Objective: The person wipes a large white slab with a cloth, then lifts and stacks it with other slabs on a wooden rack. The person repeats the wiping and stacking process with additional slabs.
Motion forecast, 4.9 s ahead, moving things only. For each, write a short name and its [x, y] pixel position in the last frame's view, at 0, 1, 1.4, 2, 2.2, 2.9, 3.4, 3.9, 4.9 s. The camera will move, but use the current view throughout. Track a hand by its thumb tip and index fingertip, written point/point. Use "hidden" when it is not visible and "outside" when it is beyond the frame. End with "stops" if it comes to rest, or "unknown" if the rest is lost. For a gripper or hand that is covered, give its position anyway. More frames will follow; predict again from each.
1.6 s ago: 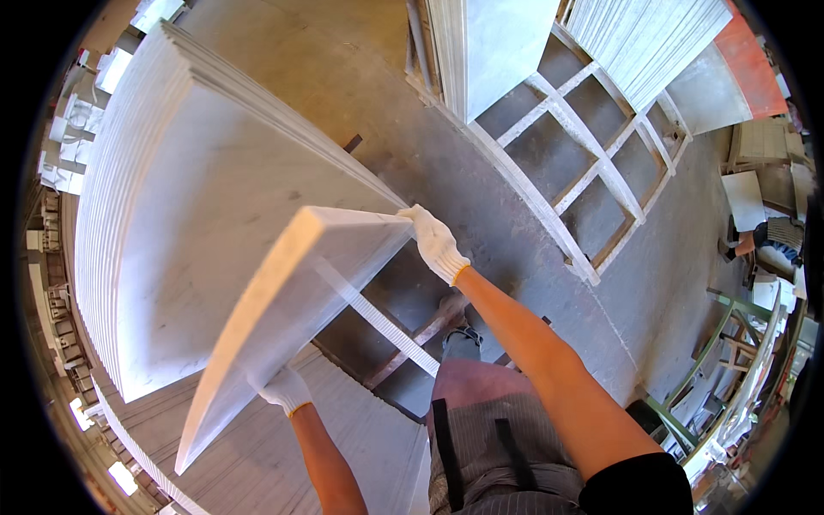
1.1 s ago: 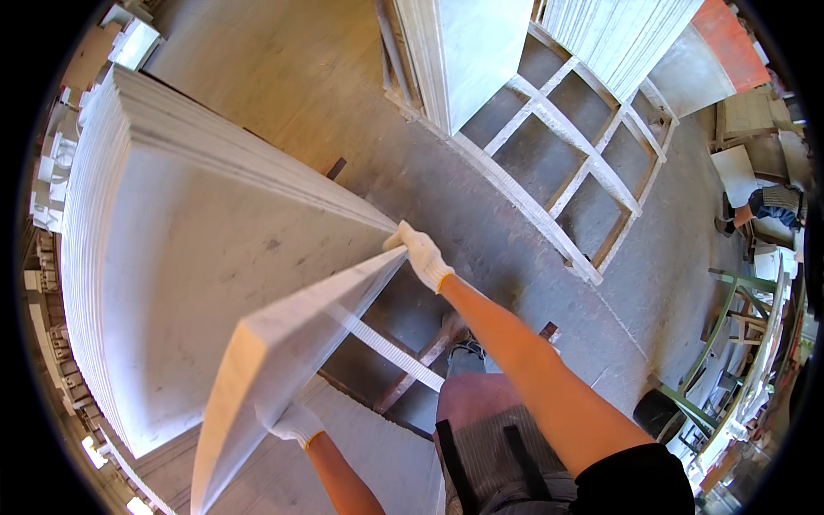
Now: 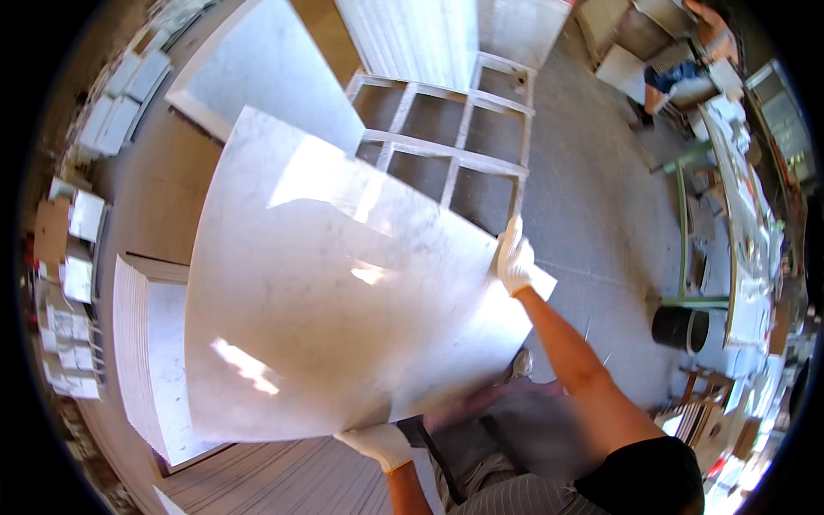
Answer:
large white marble slab: [354, 290] [643, 360] [665, 381] [695, 406] [701, 405] [718, 412] [731, 400] [747, 364] [752, 323]
left hand: [336, 420]/[340, 397] [564, 370]/[559, 367] [625, 370]/[614, 377] [679, 383]/[663, 399] [693, 372]/[679, 390] [716, 387]/[706, 401] [725, 388]/[716, 400] [739, 363]/[731, 374] [740, 344]/[733, 345]
right hand: [509, 234]/[517, 219] [697, 362]/[683, 376] [693, 404]/[680, 414] [703, 436]/[690, 444] [712, 429]/[701, 434] [720, 441]/[709, 446] [737, 424]/[728, 429] [755, 384]/[748, 391] [766, 307]/[761, 312]

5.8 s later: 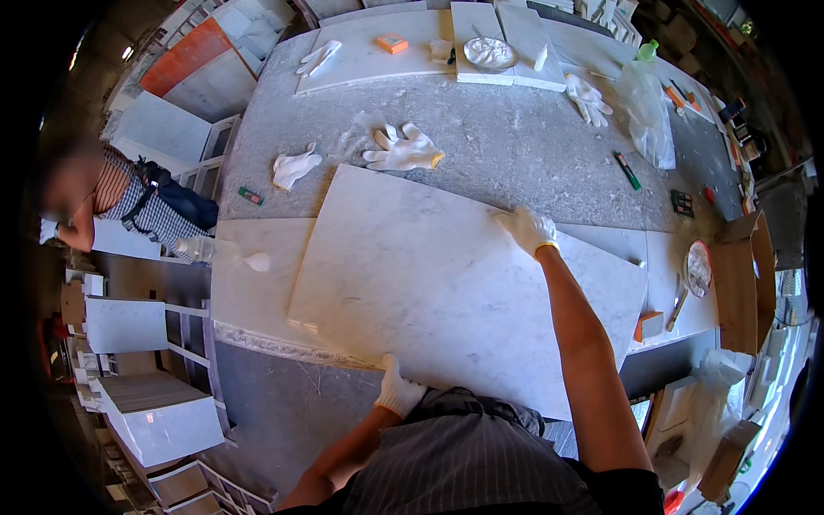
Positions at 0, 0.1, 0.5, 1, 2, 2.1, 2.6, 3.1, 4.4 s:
white glove wiping cloth with yellow cuff: [403, 151] [403, 151] [403, 151] [403, 151] [399, 148] [398, 147] [454, 239] [351, 173] [349, 259]
left hand: [388, 353]/[411, 354] [388, 352]/[410, 354] [391, 350]/[411, 352] [395, 349]/[415, 351] [440, 170]/[434, 147] [437, 163]/[433, 147] [491, 296]/[489, 257] [392, 195]/[388, 176] [379, 261]/[365, 241]
right hand: [498, 218]/[518, 220] [500, 220]/[519, 223] [506, 224]/[520, 221] [486, 271]/[490, 266] [536, 338]/[546, 320] [536, 339]/[544, 320] [540, 346]/[549, 327] [536, 343]/[544, 324] [538, 333]/[545, 315]

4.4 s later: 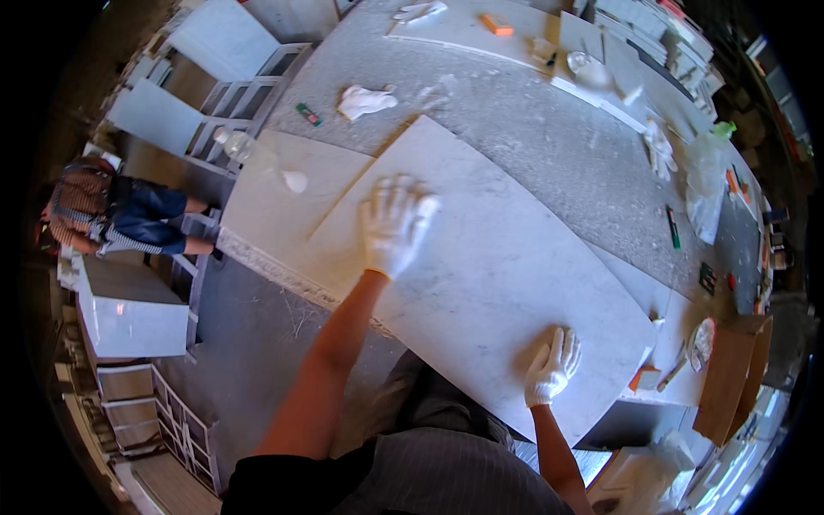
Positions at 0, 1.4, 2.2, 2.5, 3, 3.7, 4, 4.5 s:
large white marble slab: [483, 270] [492, 293] [479, 294] [489, 301] [494, 302] [500, 302] [507, 289] [506, 282]
white glove wiping cloth with yellow cuff: [393, 209] [547, 365] [597, 369] [544, 277] [532, 260] [642, 331] [635, 313] [599, 391]
left hand: [422, 221]/[415, 197] [548, 387]/[562, 371] [593, 385]/[609, 370] [558, 302]/[552, 282] [548, 282]/[557, 251] [630, 344]/[648, 333] [627, 329]/[645, 317] [579, 408]/[606, 400]
right hand: [547, 348]/[559, 332] [573, 426]/[589, 420] [568, 437]/[567, 433] [565, 437]/[564, 434] [563, 437]/[563, 433] [573, 432]/[564, 426] [592, 415]/[583, 409] [596, 414]/[587, 406]

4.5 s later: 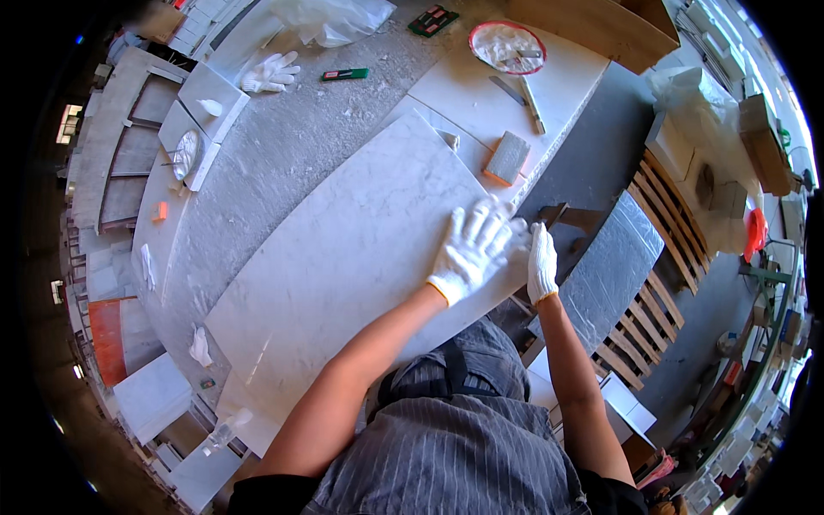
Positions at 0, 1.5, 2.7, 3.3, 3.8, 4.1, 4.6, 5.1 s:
large white marble slab: [373, 264] [357, 279] [357, 279] [357, 279] [357, 279] [357, 279] [367, 289] [366, 289]
white glove wiping cloth with yellow cuff: [489, 236] [274, 356] [310, 386] [280, 390] [232, 316] [222, 303] [218, 296] [212, 281]
left hand: [506, 260]/[514, 222] [280, 343]/[262, 334] [324, 384]/[307, 371] [291, 383]/[272, 379] [244, 309]/[229, 294] [226, 292]/[214, 287] [218, 287]/[207, 284] [212, 273]/[200, 268]
right hand: [539, 227]/[530, 227] [554, 312]/[545, 316] [536, 313]/[530, 318] [490, 339]/[494, 344] [486, 352]/[486, 349] [493, 370]/[498, 362] [464, 329]/[465, 325] [465, 330]/[459, 328]

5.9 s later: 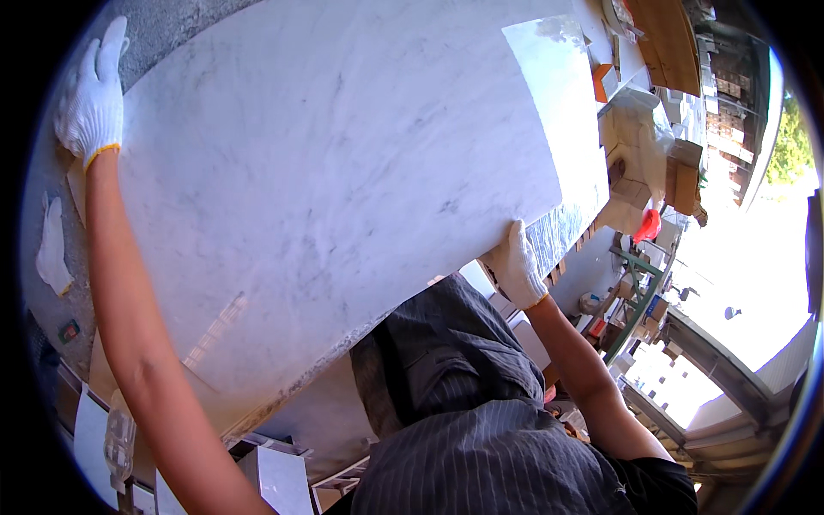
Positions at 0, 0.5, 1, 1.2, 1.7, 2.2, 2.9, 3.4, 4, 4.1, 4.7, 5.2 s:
large white marble slab: [348, 167] [328, 162] [335, 169] [341, 166] [357, 136] [350, 133] [338, 129] [366, 133] [356, 131] [355, 131] [346, 131] [365, 134]
white glove wiping cloth with yellow cuff: [103, 74] [106, 62] [110, 66] [109, 63] [94, 96] stops
right hand: [520, 220]/[491, 211] [523, 220]/[492, 216] [520, 223]/[488, 223] [518, 222]/[482, 223] [495, 217]/[464, 219] [484, 212]/[456, 215] [504, 192]/[477, 199] [534, 175]/[512, 179] [530, 177]/[506, 186] [517, 189]/[507, 202] [429, 241]/[426, 249] [375, 272]/[380, 278]

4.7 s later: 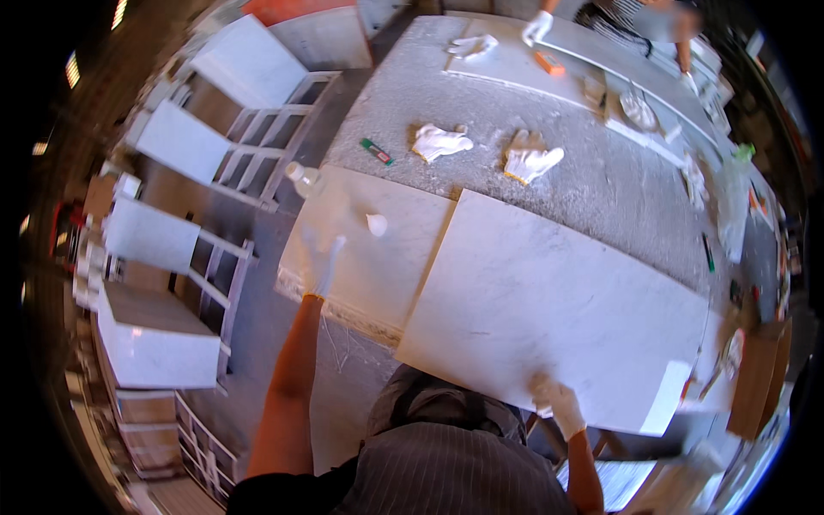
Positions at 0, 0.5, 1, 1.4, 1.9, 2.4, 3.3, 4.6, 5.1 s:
clear plastic bottle: [313, 185] [320, 186] [422, 264] [586, 341] [681, 365] [698, 344] [717, 314] [670, 271] [622, 239]
left hand: [333, 242]/[303, 225] [339, 193]/[318, 171] [429, 290]/[424, 257] [559, 362]/[564, 326] [531, 376]/[541, 351] [527, 375]/[534, 350] [524, 379]/[534, 355] [484, 376]/[487, 350] [459, 374]/[460, 349]
right hand: [548, 381]/[536, 388] [519, 362]/[507, 373] [453, 341]/[492, 304] [541, 364]/[568, 333] [665, 366]/[680, 368] [687, 353]/[699, 352] [715, 304]/[714, 300] [663, 265]/[661, 258] [614, 237]/[613, 232]

